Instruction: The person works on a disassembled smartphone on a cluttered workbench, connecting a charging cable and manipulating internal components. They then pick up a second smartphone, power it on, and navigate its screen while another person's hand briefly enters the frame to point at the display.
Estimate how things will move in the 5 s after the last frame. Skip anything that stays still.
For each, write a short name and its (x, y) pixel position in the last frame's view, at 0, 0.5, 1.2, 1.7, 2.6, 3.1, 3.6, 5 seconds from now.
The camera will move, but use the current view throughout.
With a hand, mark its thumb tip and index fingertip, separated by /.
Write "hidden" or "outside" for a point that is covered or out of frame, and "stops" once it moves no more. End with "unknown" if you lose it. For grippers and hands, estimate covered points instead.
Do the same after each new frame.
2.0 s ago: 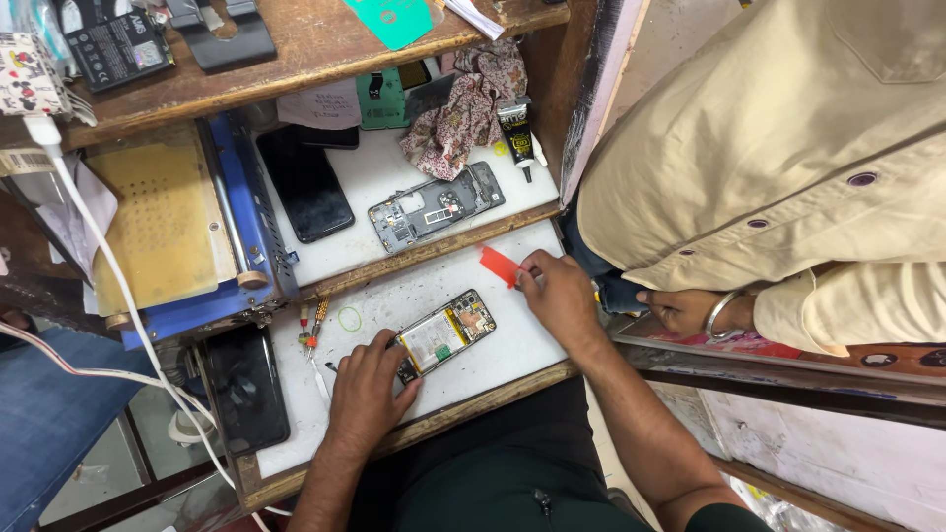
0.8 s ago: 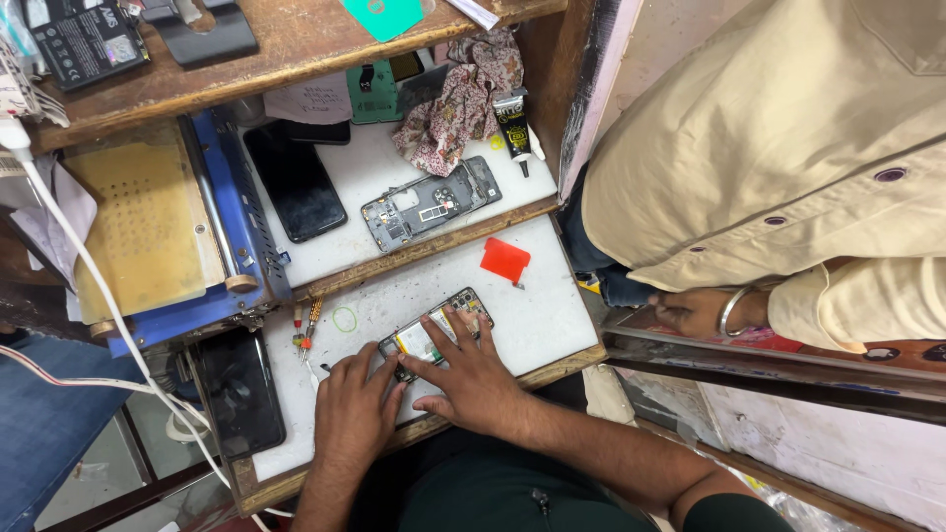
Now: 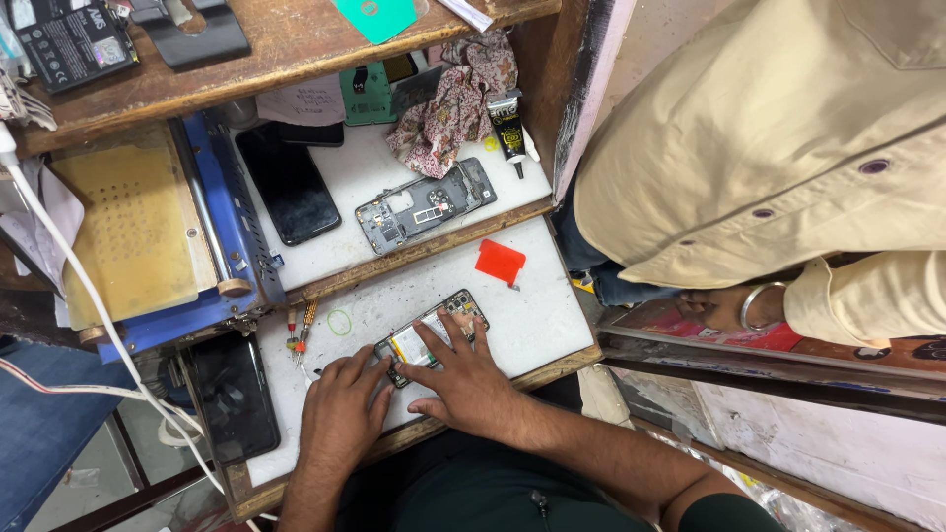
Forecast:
white charging cable: (174, 424) (159, 421) (161, 427) (164, 426) (184, 432) (195, 436) (204, 437) (208, 425)
left hand: (389, 393)/(384, 356) (384, 394)/(378, 355) (368, 382)/(360, 365) (368, 378)/(360, 362) (367, 371)/(358, 357) (385, 383)/(372, 367) (390, 374)/(380, 362) (372, 384)/(405, 350)
right hand: (413, 415)/(400, 370) (407, 414)/(393, 370) (402, 413)/(387, 370) (403, 409)/(388, 368) (413, 405)/(395, 362) (420, 408)/(401, 365) (424, 413)/(402, 366) (496, 348)/(488, 316)

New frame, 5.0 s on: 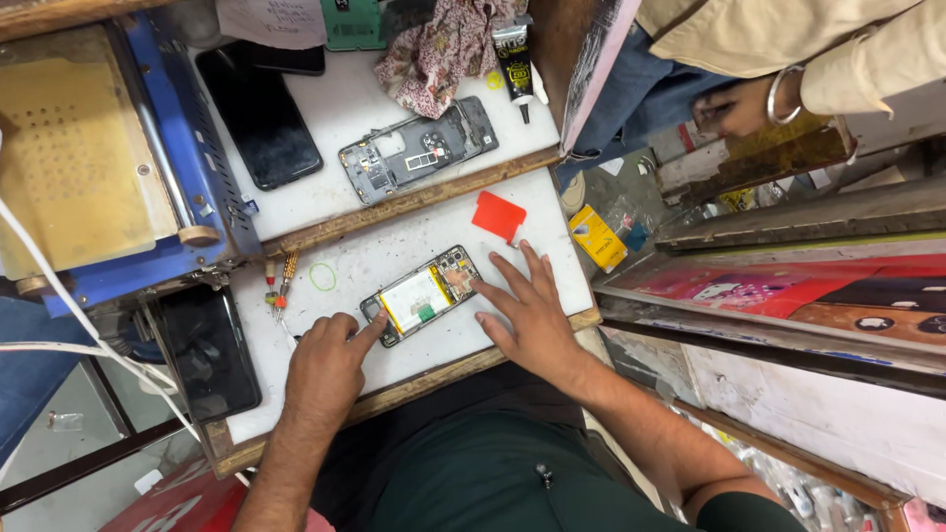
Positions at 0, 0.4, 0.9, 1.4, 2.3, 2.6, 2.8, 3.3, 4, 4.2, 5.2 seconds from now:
opened smartphone with exposed battery: (421, 296) (419, 294) (420, 297) (416, 295) (421, 297) (421, 296) (419, 297) (420, 292) (442, 293) stops
white charging cable: (163, 399) (302, 467) stops
left hand: (348, 351)/(384, 316) (345, 350)/(379, 315) (346, 351)/(380, 318) (351, 346)/(374, 318) (376, 304)/(376, 295) (379, 277)/(371, 270) (375, 210)/(361, 209) (402, 333)/(385, 289) (421, 338)/(408, 288) (406, 352)/(389, 317) (485, 340)/(479, 297)
right hand: (482, 318)/(475, 284) (488, 312)/(484, 277) (472, 327)/(468, 282) (401, 370)/(386, 318) (405, 377)/(387, 325) (406, 376)/(386, 322) (406, 376)/(386, 322) (452, 353)/(434, 311) (492, 308)/(483, 279) (487, 310)/(479, 282) (501, 304)/(485, 281)

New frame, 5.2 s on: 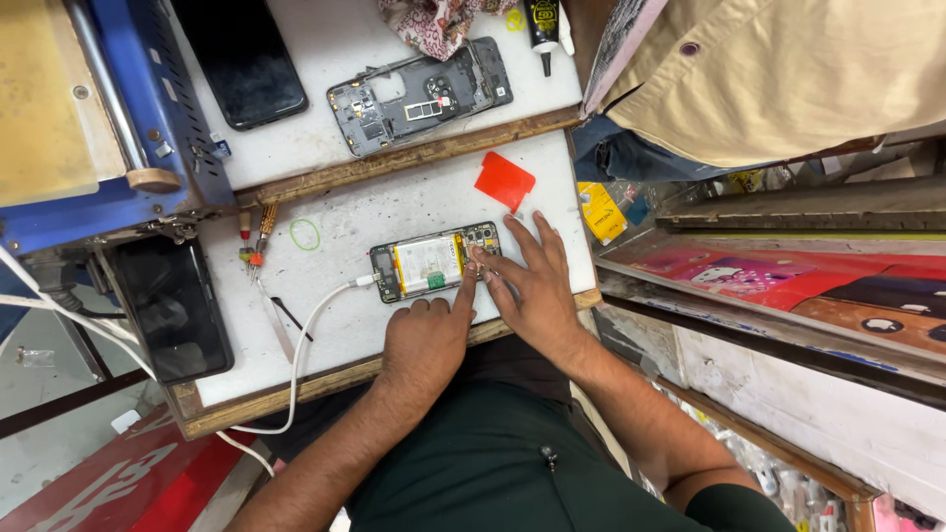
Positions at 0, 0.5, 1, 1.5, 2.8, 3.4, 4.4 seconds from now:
red-handled screwdriver: (245, 233) (245, 233) (245, 233) (245, 233) (224, 231) (242, 240) (230, 252)
left hand: (472, 314)/(470, 269) (466, 329)/(457, 277) (404, 321)/(393, 287) (400, 312)/(392, 282) (282, 265)/(263, 257) (278, 285)/(255, 263) (237, 289)/(211, 252)
right hand: (492, 278)/(477, 253) (491, 280)/(477, 255) (485, 283)/(475, 251) (486, 286)/(492, 240) (403, 313)/(386, 268) stops

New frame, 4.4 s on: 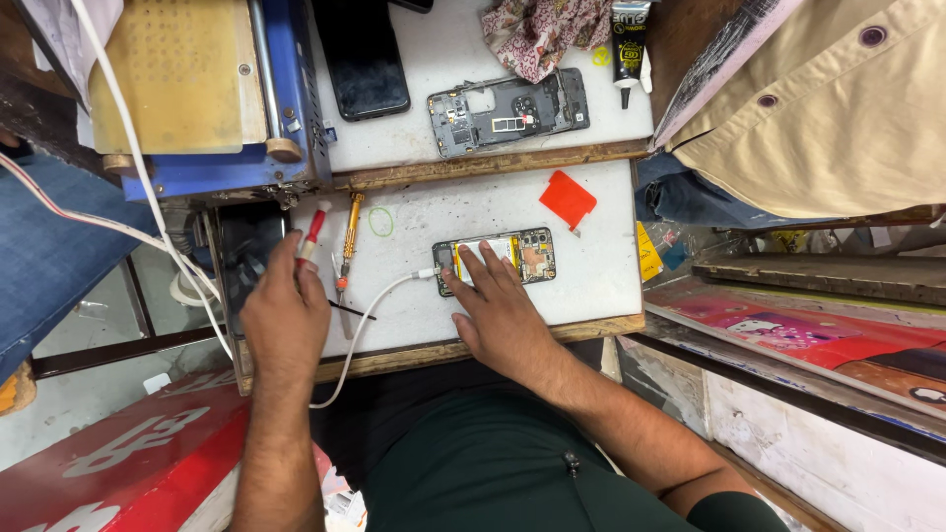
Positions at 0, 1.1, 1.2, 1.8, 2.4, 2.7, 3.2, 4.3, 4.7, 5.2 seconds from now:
left hand: (313, 268)/(297, 232) (427, 297)/(425, 269) (441, 303)/(448, 269) (453, 326)/(461, 286) (462, 325)/(459, 294) (458, 329)/(454, 296) (458, 333)/(460, 293) (468, 321)/(458, 285) (474, 331)/(459, 285) (487, 338)/(468, 288)
right hand: (456, 320)/(446, 272) (457, 332)/(447, 283) (467, 340)/(455, 303) (547, 314)/(538, 270) (529, 294)/(488, 266) (511, 279)/(478, 260) (507, 290)/(489, 251) (588, 236)/(599, 196) (538, 278)/(569, 224) (551, 181)/(561, 135)

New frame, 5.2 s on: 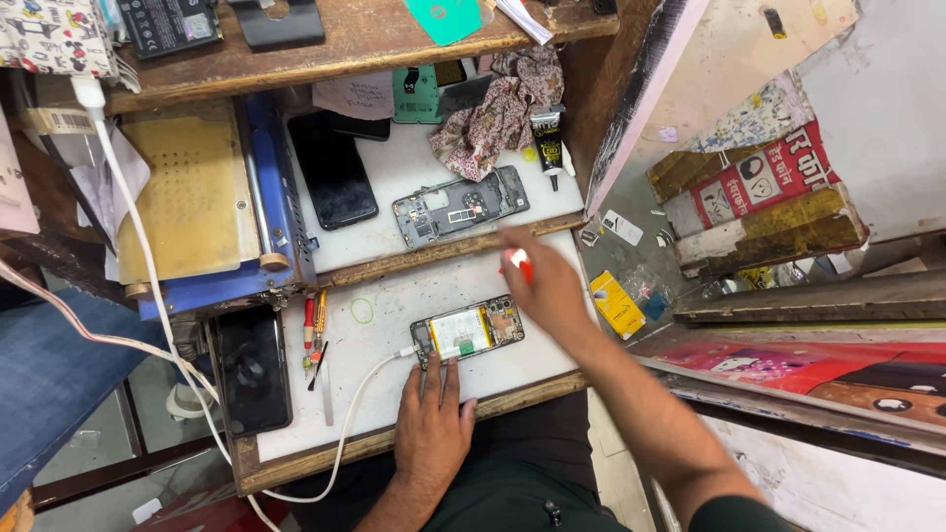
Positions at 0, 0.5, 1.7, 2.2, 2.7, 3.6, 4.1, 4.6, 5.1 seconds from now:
floral cloth rag: (495, 115) (480, 97) (496, 109) stops
small silvery plastic pouch: hidden hidden (387, 68) hidden hidden hidden hidden hidden (391, 14)
left hand: (473, 405)/(449, 359) (471, 398)/(449, 358) (463, 395)/(448, 358) (460, 393)/(448, 358) (459, 396)/(447, 360) (300, 368)/(288, 343) (331, 344)/(313, 344) (329, 351)/(313, 346) (313, 355)/(297, 341)
right hand: (503, 259)/(504, 222) (478, 86)/(483, 80) (455, 104)/(411, 26) (487, 305)/(468, 278) (479, 321)/(467, 306) (452, 380)/(424, 342) stops

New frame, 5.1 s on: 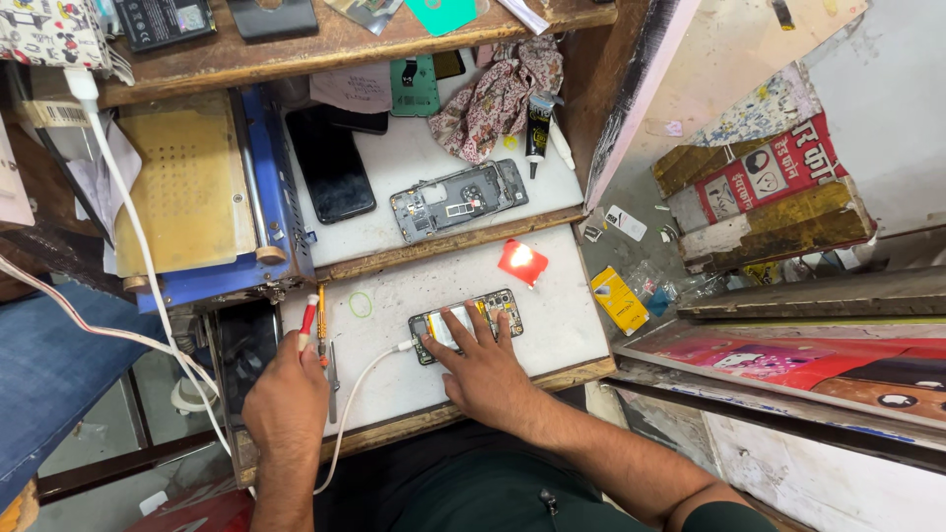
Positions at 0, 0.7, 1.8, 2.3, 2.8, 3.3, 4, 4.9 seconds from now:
left hand: (312, 349)/(297, 336) outside (541, 505)/(579, 473) (419, 370)/(420, 331) (421, 375)/(420, 331) stops
right hand: (450, 381)/(426, 338) (451, 380)/(427, 338) (456, 381)/(430, 337) (457, 380)/(431, 337) (463, 384)/(449, 347) (506, 361)/(505, 323) (500, 335)/(505, 328) (544, 282)/(506, 273)

